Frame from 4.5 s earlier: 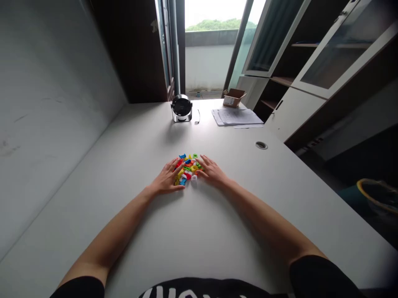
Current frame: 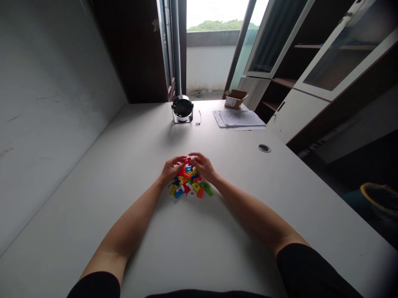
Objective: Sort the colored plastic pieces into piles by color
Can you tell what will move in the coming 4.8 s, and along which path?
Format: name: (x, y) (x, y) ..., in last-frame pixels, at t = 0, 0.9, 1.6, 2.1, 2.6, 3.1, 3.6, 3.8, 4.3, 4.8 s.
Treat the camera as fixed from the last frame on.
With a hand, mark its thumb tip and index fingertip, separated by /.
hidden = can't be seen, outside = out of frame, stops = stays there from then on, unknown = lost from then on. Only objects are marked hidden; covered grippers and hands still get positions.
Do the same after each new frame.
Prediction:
red square plastic piece: (187, 161) (187, 162) (203, 149) stops
red rounded plastic piece: hidden hidden (177, 169) (177, 162) (182, 156) (187, 151) (185, 160) (185, 161) (189, 159) (187, 158)
left hand: (186, 164)/(187, 159) (187, 165)/(188, 161) (174, 172)/(180, 167) (178, 165)/(180, 161) (179, 162)/(180, 161) (189, 156)/(190, 149) (184, 159)/(187, 156) (184, 159)/(186, 156) (188, 163)/(188, 156) (186, 161)/(186, 159)
right hand: (191, 161)/(188, 157) (190, 164)/(187, 160) (205, 149)/(206, 145) (192, 162)/(188, 163) (192, 161)/(188, 161) (202, 154)/(198, 154) (190, 163)/(185, 157) (188, 165)/(185, 159) (193, 158)/(192, 157) (190, 161)/(187, 157)

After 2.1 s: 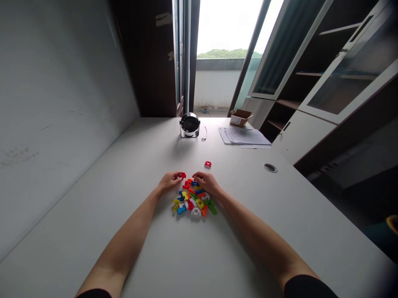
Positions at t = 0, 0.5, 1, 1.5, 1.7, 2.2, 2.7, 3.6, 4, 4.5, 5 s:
red rounded plastic piece: (182, 175) (187, 170) (192, 166) (190, 175) (189, 176) (194, 173) (192, 173) (193, 173) (194, 173) (218, 167) (210, 165)
left hand: (182, 179)/(185, 175) (183, 176)/(184, 175) (193, 170)/(194, 164) (188, 173)/(192, 170) (188, 173)/(191, 171) (192, 178)/(193, 171) (190, 176)/(190, 173) (190, 174)/(191, 173) (190, 176)/(191, 175) (185, 184)/(191, 182) (189, 184)/(191, 182)
right hand: (196, 177)/(192, 177) (196, 176)/(192, 175) (206, 169)/(203, 169) (194, 178)/(190, 171) (192, 179)/(190, 174) (197, 173)/(196, 172) (194, 176)/(192, 171) (193, 177)/(190, 172) (195, 176)/(192, 173) (218, 167)/(218, 165) (210, 165)/(211, 162)

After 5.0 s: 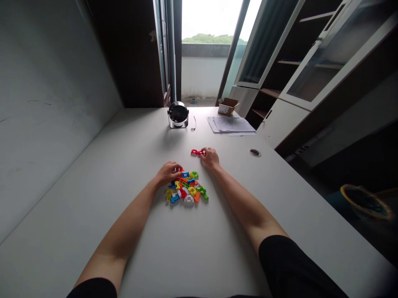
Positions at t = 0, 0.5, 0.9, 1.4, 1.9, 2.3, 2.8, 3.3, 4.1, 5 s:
red rounded plastic piece: (201, 153) (197, 151) (195, 150) (191, 147) stops
orange plastic piece: (181, 171) (180, 168) (179, 165) stops
left hand: (182, 173)/(183, 171) (180, 169)/(181, 168) (179, 168)/(181, 165) (179, 166)/(179, 164) (177, 163)/(177, 161) (176, 166)/(177, 162) (179, 164)/(177, 162) (179, 165)/(179, 159) (180, 166)/(179, 161) (177, 163)/(178, 164)
right hand: (201, 154)/(201, 151) (199, 152)/(199, 149) (197, 153)/(196, 152) (195, 156)/(192, 151) (184, 162)/(182, 159) (182, 165)/(181, 164) (182, 165)/(181, 164) (183, 165)/(184, 165) (184, 162)/(184, 164) (182, 164)/(180, 161)

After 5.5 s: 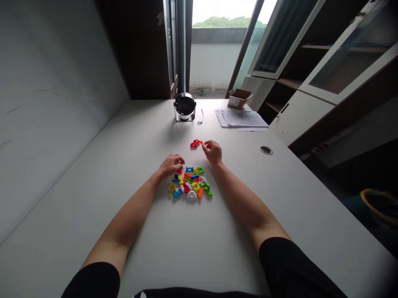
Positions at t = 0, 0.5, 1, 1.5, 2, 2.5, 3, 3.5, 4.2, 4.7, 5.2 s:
orange plastic piece: (201, 143) (203, 145) (197, 148) (202, 147) (220, 144) (213, 146) stops
small red plastic piece: (180, 171) (182, 171) (181, 168) (184, 167) (186, 164) (187, 163) (187, 163) (185, 160) (186, 157) stops
left hand: (179, 165)/(184, 165) (180, 168)/(185, 169) (179, 163)/(183, 163) (179, 166)/(185, 165) (182, 165)/(185, 165) (182, 165)/(186, 164) (183, 166)/(186, 165) (183, 164)/(184, 163) (183, 157)/(185, 157) (184, 159)/(184, 156) (184, 158)/(184, 153)
right hand: (203, 145)/(205, 146) (205, 146)/(208, 147) (201, 150)/(202, 150) (205, 147)/(205, 147) (223, 146)/(225, 148) (215, 147)/(217, 147) (213, 146)/(216, 147) (214, 145)/(213, 146) (189, 158)/(186, 156) (189, 157)/(189, 160) (190, 159)/(189, 154)

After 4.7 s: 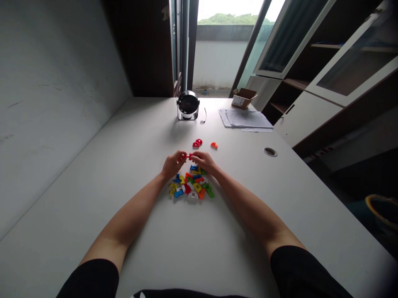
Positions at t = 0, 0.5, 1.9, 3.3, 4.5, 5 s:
small red plastic piece: (190, 156) (188, 156) (199, 150) stops
red plastic piece: (188, 189) (188, 189) (188, 189) (180, 158) (188, 161) (189, 159)
left hand: (186, 159)/(187, 156) (186, 158)/(186, 152) (187, 183)/(188, 174) (185, 161)/(185, 159) stops
right hand: (191, 157)/(191, 160) (192, 159)/(192, 154) (200, 153)/(200, 152) (199, 155)/(199, 156) (193, 160)/(192, 157) (190, 163)/(190, 158)

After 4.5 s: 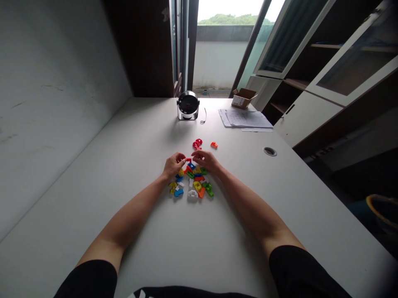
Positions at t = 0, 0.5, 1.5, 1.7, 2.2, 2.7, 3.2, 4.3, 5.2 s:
red plastic piece: (188, 161) (190, 158) (204, 147) (204, 149) (204, 147) stops
blue plastic piece: (192, 166) (192, 166) (192, 166) (192, 166) (192, 166) (192, 166) (192, 165) (188, 159) (188, 158)
right hand: (193, 159)/(192, 157) (191, 162)/(190, 158) (204, 150)/(204, 147) (205, 150)/(207, 150) (205, 150)/(205, 147) (202, 152)/(201, 148) (204, 150)/(202, 149) (194, 158)/(191, 154) (191, 160)/(189, 156)

